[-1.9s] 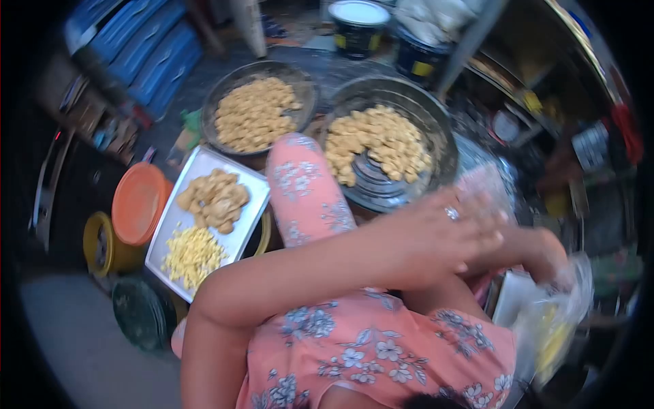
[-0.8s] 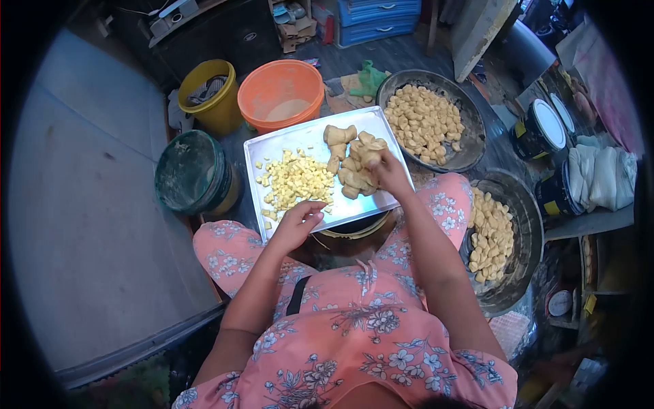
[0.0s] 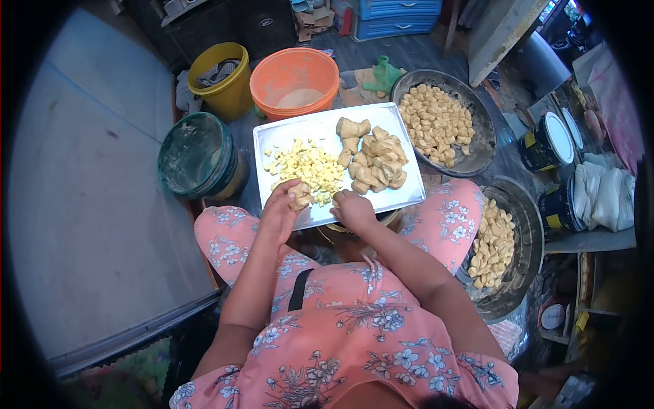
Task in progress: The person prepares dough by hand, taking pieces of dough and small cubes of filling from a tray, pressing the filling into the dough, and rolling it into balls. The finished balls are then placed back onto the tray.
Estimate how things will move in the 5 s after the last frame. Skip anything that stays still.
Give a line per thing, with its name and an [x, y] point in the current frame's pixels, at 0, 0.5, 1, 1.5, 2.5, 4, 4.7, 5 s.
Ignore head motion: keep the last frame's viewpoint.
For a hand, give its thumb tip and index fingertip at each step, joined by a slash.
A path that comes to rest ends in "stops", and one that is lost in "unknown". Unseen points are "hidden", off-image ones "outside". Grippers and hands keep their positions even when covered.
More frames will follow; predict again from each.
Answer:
tan dough piece: [298, 195] [309, 202] [321, 204] [329, 225] hidden hidden hidden hidden
tan dough piece: hidden hidden hidden hidden [339, 172] [275, 202] [324, 208] hidden
left hand: [294, 195]/[297, 178] [304, 202]/[305, 186] [315, 199]/[318, 186] [300, 178]/[307, 157] [324, 171]/[335, 165] [266, 201]/[276, 192] [307, 197]/[303, 169] [310, 190]/[316, 174]
right hand: [334, 208]/[340, 201] [350, 185]/[345, 183] [327, 208]/[326, 191] [331, 233]/[332, 217] [350, 171]/[347, 166] [310, 199]/[307, 192] [321, 219]/[322, 205] [427, 128]/[441, 114]

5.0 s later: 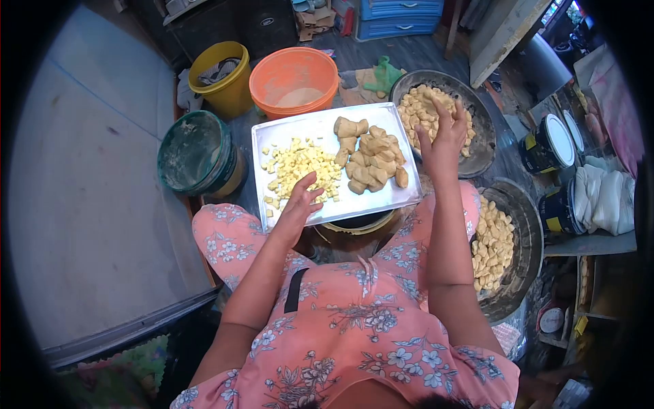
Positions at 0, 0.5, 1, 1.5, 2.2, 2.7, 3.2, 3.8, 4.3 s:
tan dough piece: hidden [347, 173] [274, 197] [302, 191] [337, 180] hidden hidden hidden hidden
tan dough piece: hidden hidden hidden hidden hidden hidden [371, 141] [333, 194] [318, 184]
tan dough piece: hidden hidden hidden hidden hidden hidden hidden [369, 173] [391, 189]
left hand: [304, 188]/[312, 172] [304, 186]/[315, 181] [271, 197]/[271, 180] [296, 191]/[294, 176] [312, 193]/[316, 173] [302, 183]/[311, 180] [313, 181]/[317, 172] [329, 199]/[331, 188] [315, 183]/[312, 173]
right hand: [423, 126]/[437, 112] [352, 179]/[355, 162] [319, 196]/[317, 191] [314, 187]/[313, 181] [339, 192]/[349, 172] [372, 174]/[371, 154] [379, 139]/[381, 131] [370, 172]/[369, 165] [326, 180]/[327, 176]

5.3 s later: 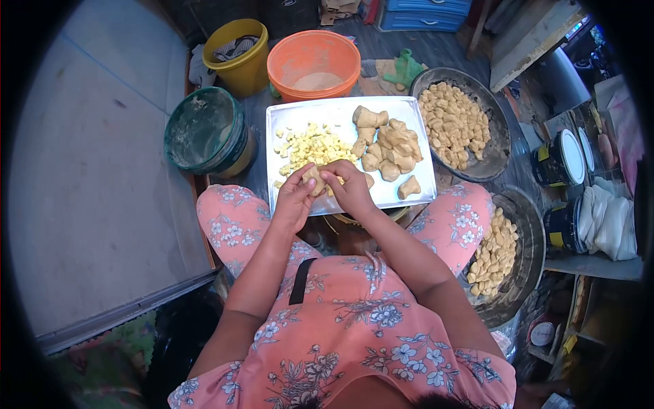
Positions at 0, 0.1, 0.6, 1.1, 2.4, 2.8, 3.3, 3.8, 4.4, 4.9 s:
tan dough piece: [315, 181] [313, 178] [441, 125] hidden hidden hidden hidden hidden hidden hidden
tan dough piece: [410, 187] [410, 187] [410, 187] [353, 190] [335, 196] hidden hidden hidden hidden hidden
tan dough piece: [368, 181] [368, 181] [368, 181] [368, 181] [368, 181] [368, 181] [331, 175] [304, 174] [322, 177] [336, 177]
left hand: [313, 177]/[314, 163] [312, 176]/[312, 161] [324, 170]/[315, 147] [326, 173]/[335, 168] [309, 162]/[316, 151] [310, 163]/[316, 159] [328, 174]/[329, 165] [304, 172]/[304, 164] [322, 177]/[321, 168] [332, 176]/[336, 165]
right hand: [322, 176]/[322, 169] [322, 185]/[322, 175] [437, 137]/[452, 126] [361, 183]/[360, 177] [337, 195]/[345, 184] [389, 168]/[391, 151] [343, 172]/[343, 165] [339, 185]/[336, 174] [366, 173]/[364, 161] [344, 182]/[344, 169]

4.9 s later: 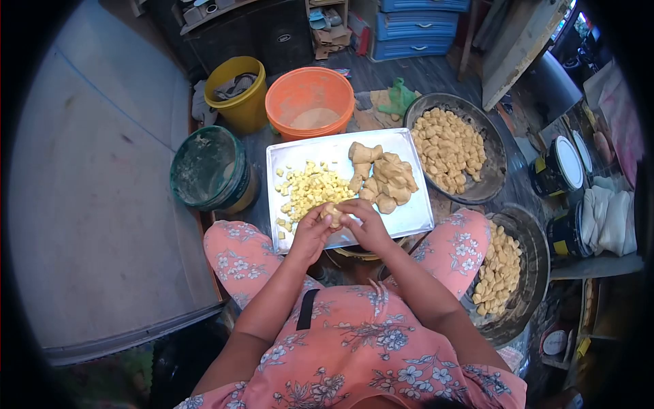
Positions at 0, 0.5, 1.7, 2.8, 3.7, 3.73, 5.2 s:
tan dough piece: [332, 215] [428, 175] hidden hidden hidden hidden hidden
tan dough piece: hidden hidden [328, 221] [448, 160] hidden hidden hidden
tan dough piece: hidden hidden hidden hidden [361, 183] [351, 194] [327, 237]
left hand: [330, 213]/[333, 203] [333, 206]/[326, 186] [330, 220]/[321, 196] [311, 209]/[320, 196] [340, 211]/[332, 186] [340, 210]/[331, 183] [319, 217]/[320, 198]
right hand: [341, 218]/[341, 206] [420, 178]/[432, 169] [359, 239]/[360, 227] [449, 153]/[450, 146] [368, 171]/[365, 166] [357, 181]/[352, 176] [321, 239]/[323, 229]

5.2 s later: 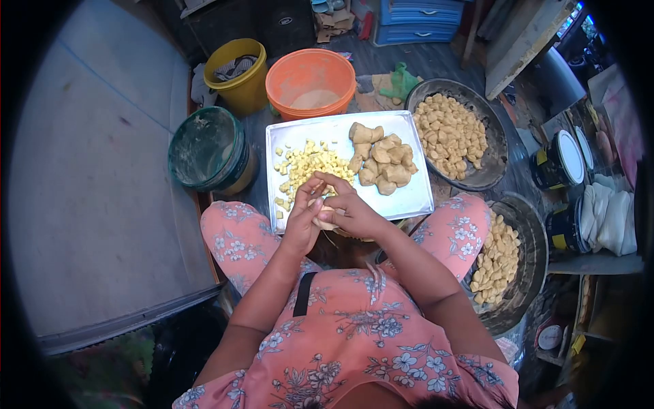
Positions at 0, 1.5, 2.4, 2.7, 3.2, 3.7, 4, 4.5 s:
long tan dough piece: hidden [388, 159] [280, 176] [261, 177] [282, 201] [282, 202] [292, 206] [299, 199]
left hand: [317, 194]/[319, 176] [332, 191]/[337, 182] [271, 171]/[278, 164] [256, 173]/[260, 161] [272, 192]/[285, 187] [274, 195]/[285, 191] [288, 200]/[296, 197] [295, 196]/[301, 191]
right hand: [320, 217]/[321, 207] [388, 154]/[387, 148] [351, 187]/[347, 176] [376, 174]/[376, 152] [320, 219]/[316, 213] [319, 221]/[315, 215] [316, 210]/[314, 203] [306, 203]/[304, 190]

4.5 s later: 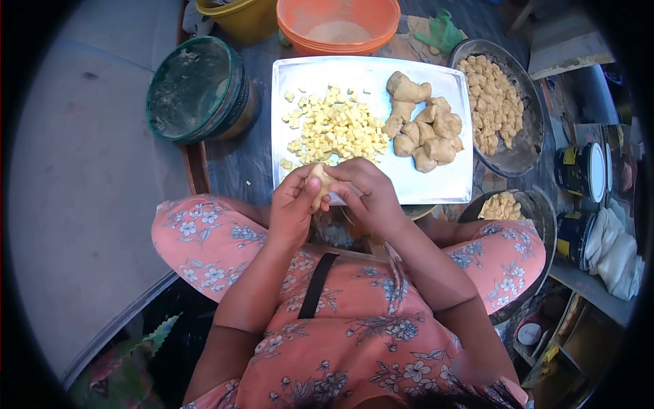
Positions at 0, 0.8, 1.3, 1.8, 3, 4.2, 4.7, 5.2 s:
small tan dough piece: [312, 198] [312, 198] [312, 198] [312, 198] [312, 198] hidden [318, 188] [345, 176]
small yellow filling cube: hidden hidden hidden hidden hidden [350, 190] [413, 143] hidden
left hand: [315, 177]/[322, 167] [253, 177]/[252, 151] [246, 192]/[245, 182] [247, 181]/[246, 183] [264, 184]/[263, 186] [340, 190]/[341, 183] [310, 196]/[316, 181] [348, 183]/[364, 156]
right hand: [332, 191]/[330, 172] [512, 110]/[528, 100] [349, 249]/[352, 246] [352, 223]/[356, 220] [340, 208]/[341, 203] [354, 195]/[351, 177] [407, 148]/[406, 143] [364, 199]/[362, 179]

